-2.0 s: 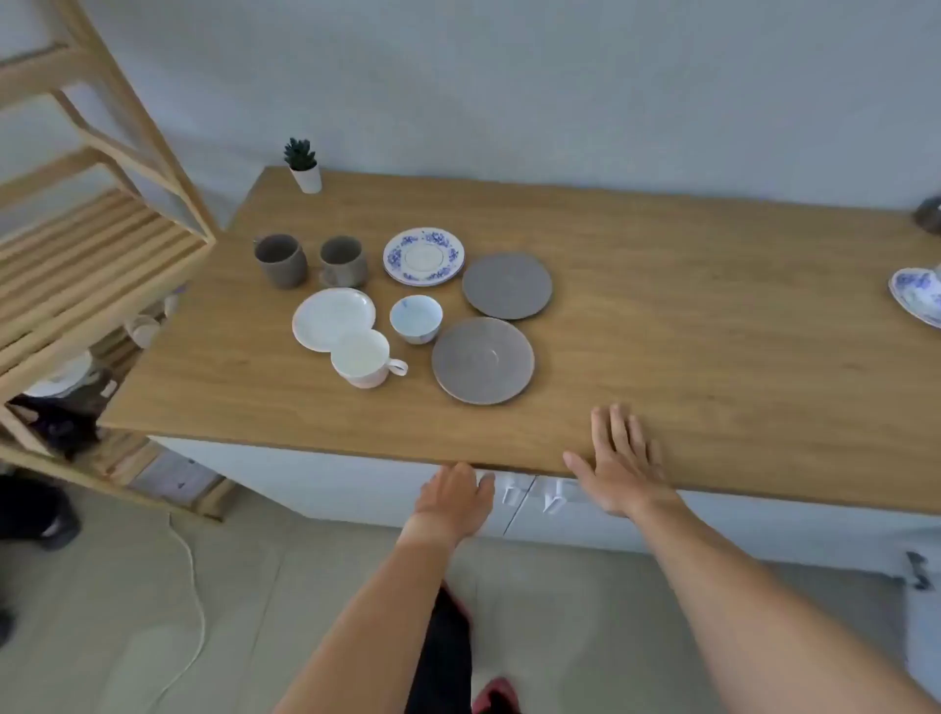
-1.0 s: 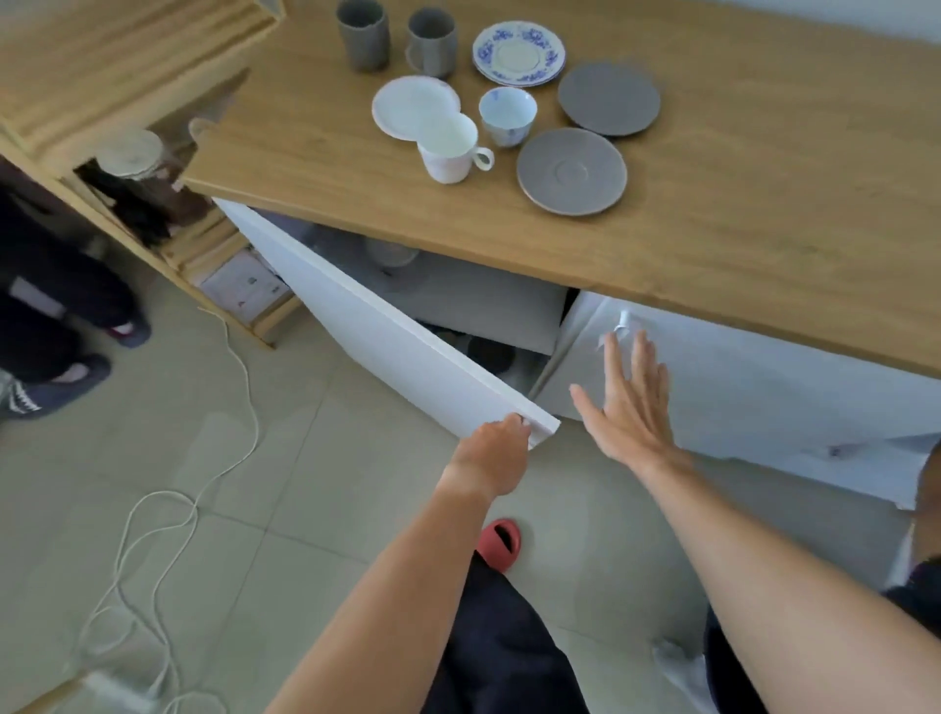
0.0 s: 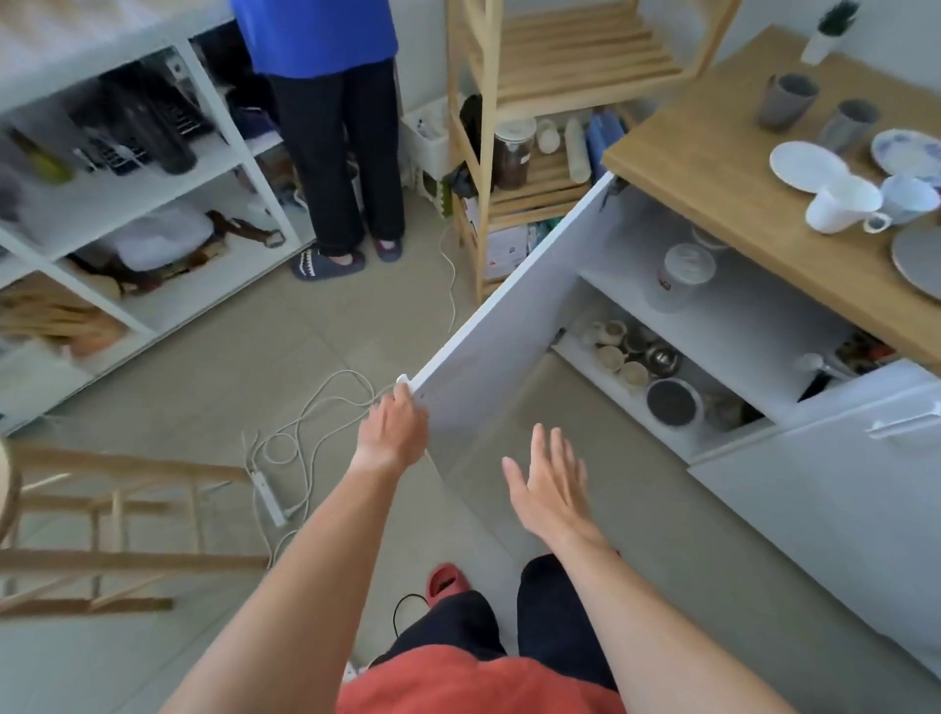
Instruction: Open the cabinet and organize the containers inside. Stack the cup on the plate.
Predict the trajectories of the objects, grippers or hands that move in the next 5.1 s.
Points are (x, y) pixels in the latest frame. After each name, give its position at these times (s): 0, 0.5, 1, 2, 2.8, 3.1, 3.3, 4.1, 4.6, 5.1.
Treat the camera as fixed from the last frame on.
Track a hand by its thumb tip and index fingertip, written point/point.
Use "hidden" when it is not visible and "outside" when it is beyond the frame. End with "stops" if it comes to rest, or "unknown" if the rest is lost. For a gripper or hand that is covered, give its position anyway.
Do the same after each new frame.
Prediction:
white cabinet door: (503, 339) (530, 275) stops
clear lidded container with red label: (681, 275) (681, 275) (681, 275) (638, 242) (633, 243) (633, 243) (633, 243) (633, 243) hidden hidden
clear lidded container: (709, 240) (709, 240) (709, 240) (709, 240) (694, 240) (662, 221) (658, 217) hidden hidden hidden
left hand: (419, 404)/(401, 383) (485, 420)/(477, 381) (635, 313)/(620, 298) (630, 308)/(627, 285) (628, 309)/(627, 286) (630, 308)/(628, 284) (631, 308)/(629, 284) (624, 304)/(619, 282) (797, 233)/(786, 211) (856, 112)/(848, 88)
right hand: (512, 456)/(543, 423) (605, 428)/(637, 408) (689, 319)/(707, 324) (635, 275)/(652, 254) (704, 230)/(728, 233) (652, 244)/(681, 221) (656, 244)/(679, 221) (679, 322)/(704, 317) (860, 268)/(904, 263) outside

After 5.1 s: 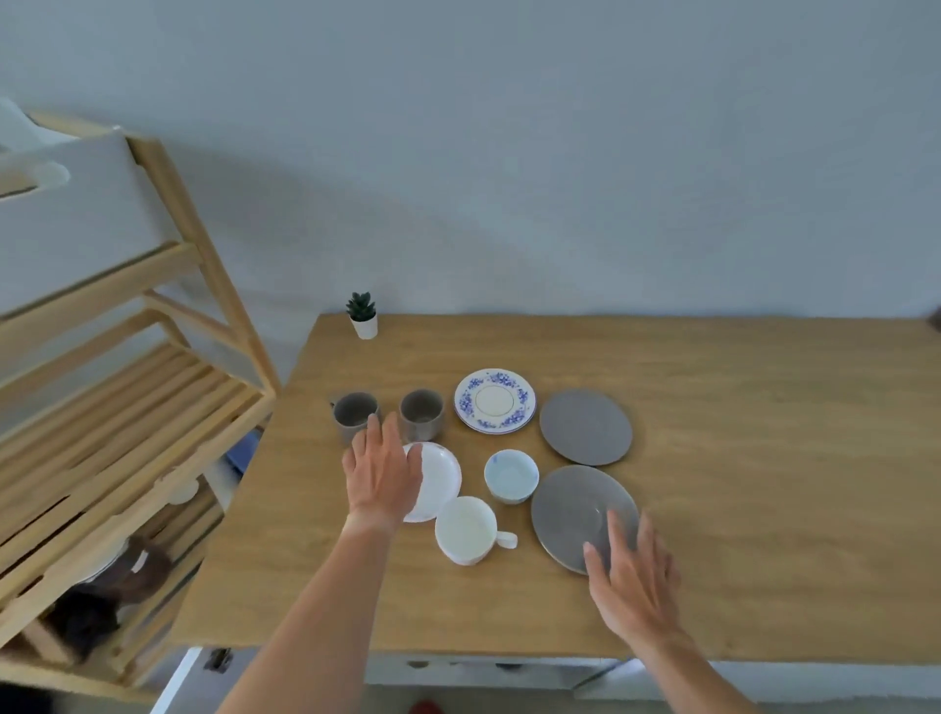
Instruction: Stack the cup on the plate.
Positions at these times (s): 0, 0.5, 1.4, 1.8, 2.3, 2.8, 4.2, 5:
gray cup: (422, 414) (427, 401) (584, 442) (593, 449) stops
gray cup: (354, 415) (354, 415) (354, 415) (354, 415) (360, 407) (366, 400) (587, 369) (585, 374)
gray saucer: (585, 425) (585, 425) (585, 425) (585, 425) (585, 425) (576, 398) (588, 390) (580, 389)
left hand: (411, 442)/(389, 415) (452, 413)/(411, 392) (603, 466)/(582, 415) (613, 482)/(594, 418) (417, 387)/(381, 377) (401, 403)/(353, 390) (602, 388)/(575, 340) (461, 415)/(460, 410)
right hand: (592, 540)/(616, 506) (592, 513)/(612, 478) (641, 457)/(637, 437) (632, 462)/(636, 448) (625, 398)/(645, 389) (601, 406)/(611, 386) (612, 397)/(622, 381) (524, 502)/(503, 448)

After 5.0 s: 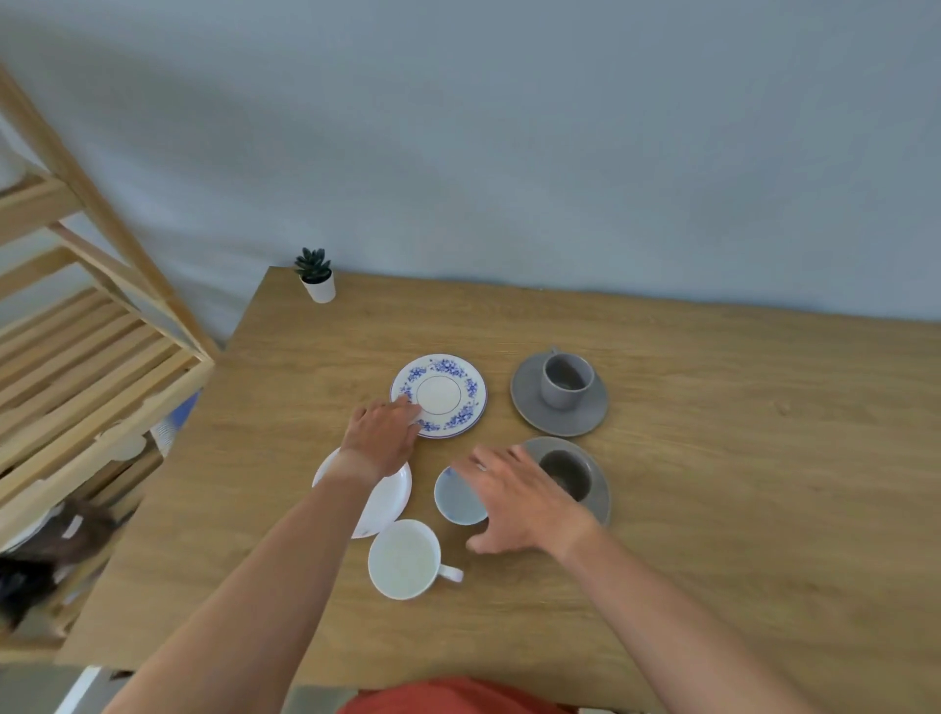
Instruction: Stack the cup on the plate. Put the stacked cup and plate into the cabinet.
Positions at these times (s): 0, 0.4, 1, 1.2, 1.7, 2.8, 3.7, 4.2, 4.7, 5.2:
small blue and white teacup: (460, 496) (458, 428) (440, 385) stops
white cup: (404, 559) (404, 559) (404, 559) (404, 559) (404, 559) (349, 474) (361, 472) (375, 534) outside outside
white saucer: (365, 493) (365, 493) (365, 493) (365, 493) (365, 493) (356, 487) (370, 491) (390, 550) outside outside
left hand: (414, 420)/(416, 410) (409, 421)/(400, 390) (408, 418)/(409, 386) (396, 421)/(388, 391) (316, 464)/(319, 461) (314, 489)/(319, 467) (370, 509)/(341, 450) (386, 579)/(355, 509) outside outside
right hand: (473, 540)/(457, 470) (451, 459)/(462, 397) (430, 409)/(447, 356) (428, 419)/(457, 357) (377, 633)/(379, 522) (340, 510)/(349, 432) (390, 509)/(399, 482) (417, 572)/(418, 536) outside outside

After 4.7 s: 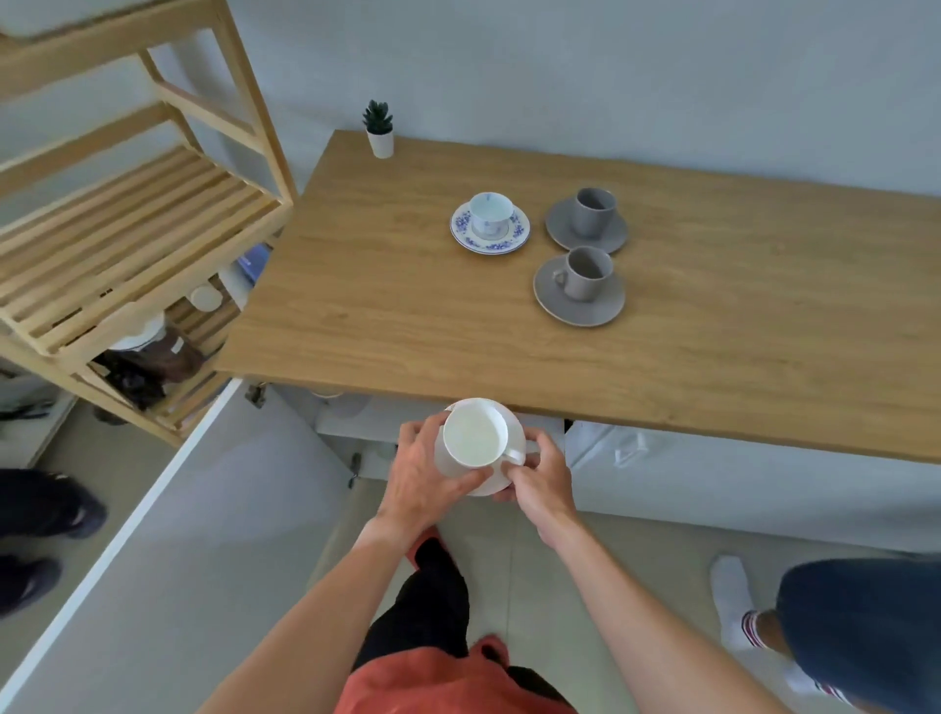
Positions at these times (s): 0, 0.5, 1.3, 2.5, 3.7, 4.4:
white cup: (473, 437) (427, 523) (434, 418) hidden hidden hidden
white saucer: (482, 449) (437, 525) (437, 425) hidden hidden hidden
left hand: (497, 471)/(458, 412) (447, 550)/(412, 508) (438, 442)/(421, 409) (397, 470)/(395, 443) (555, 301)/(535, 277) (563, 289)/(559, 287)
right hand: (508, 469)/(509, 438) (462, 543)/(462, 504) (443, 452)/(457, 426) (433, 488)/(452, 456) (598, 333)/(620, 322) (601, 323)/(610, 323)

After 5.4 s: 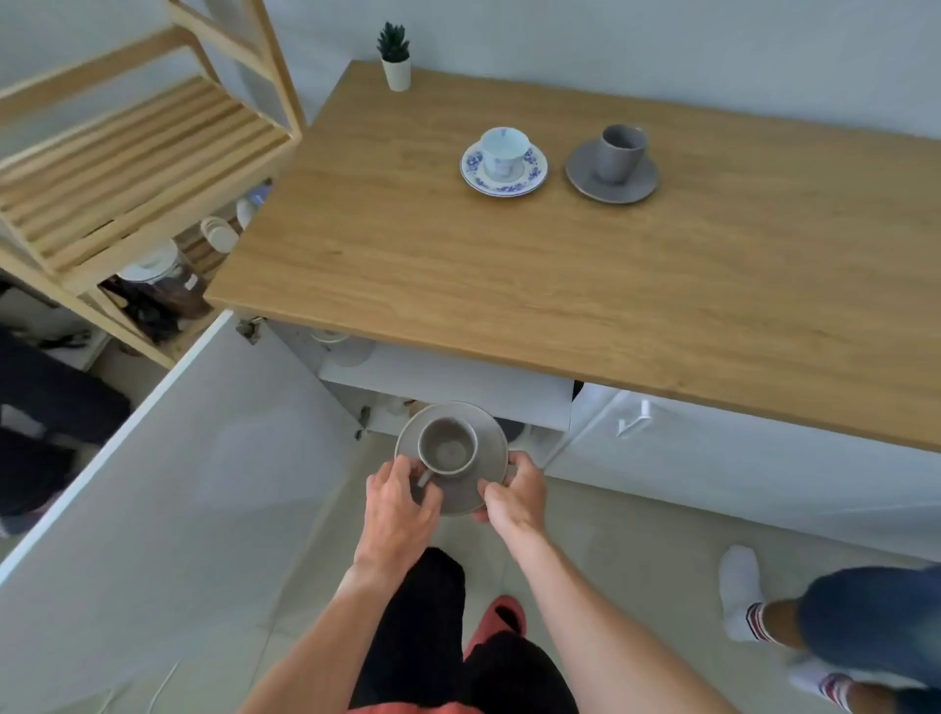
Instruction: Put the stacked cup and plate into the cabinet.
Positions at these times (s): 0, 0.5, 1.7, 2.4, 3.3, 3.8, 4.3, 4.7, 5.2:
gray cup: (447, 448) (428, 386) hidden hidden hidden hidden hidden hidden (418, 344)
gray saucer: (451, 459) (425, 395) (412, 362) stops
small blue and white teacup: (504, 152) (504, 152) (504, 152) (504, 152) (498, 164) (459, 220) (445, 358) (459, 429) (482, 385)
blue floral saucer: (504, 168) (504, 168) (504, 168) (504, 168) (502, 180) (464, 236) (453, 368) (467, 442) (490, 393)
left hand: (432, 485)/(425, 483) (419, 410)/(412, 409) (379, 392)/(375, 378) (427, 225)/(434, 234) (508, 171)/(486, 142) (466, 232)/(444, 194) (451, 391)/(430, 332) (463, 459)/(445, 408) (486, 409)/(471, 374)
right hand: (485, 483)/(491, 463) (445, 413)/(454, 401) (429, 404)/(446, 392) (499, 253)/(509, 251) (513, 192)/(524, 186) (486, 252)/(498, 242) (479, 387)/(486, 373) (496, 452)/(503, 444) (502, 409)/(509, 399)

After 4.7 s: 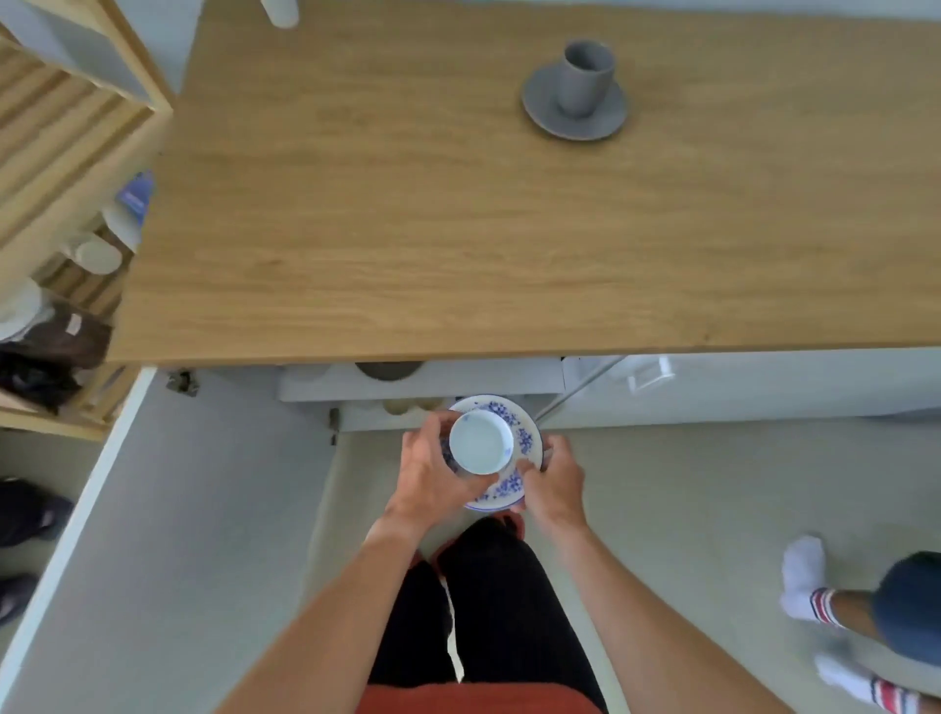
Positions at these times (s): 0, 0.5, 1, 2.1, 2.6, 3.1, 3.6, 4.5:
gray cup: (584, 78) (584, 78) (584, 78) (584, 78) (584, 78) (584, 78) (580, 90) (520, 281)
gray saucer: (575, 102) (575, 102) (575, 102) (575, 102) (575, 102) (575, 102) (589, 111) (527, 307)
small blue and white teacup: (481, 443) (470, 367) (472, 323) hidden hidden hidden hidden hidden
blue floral saucer: (491, 453) (480, 376) (480, 336) hidden hidden hidden hidden hidden
left hand: (498, 479)/(460, 425) (484, 400)/(457, 365) (479, 359)/(462, 327) (465, 433)/(470, 411) (462, 292)/(473, 274) (561, 129)/(532, 95) (609, 107)/(569, 72) (543, 318)/(493, 256)
right hand: (526, 458)/(531, 448) (498, 394)/(501, 381) (486, 371)/(495, 352) (504, 441)/(511, 419) (579, 290)/(578, 273) (609, 125)/(622, 127) (612, 124)/(613, 128) (566, 324)/(567, 307)

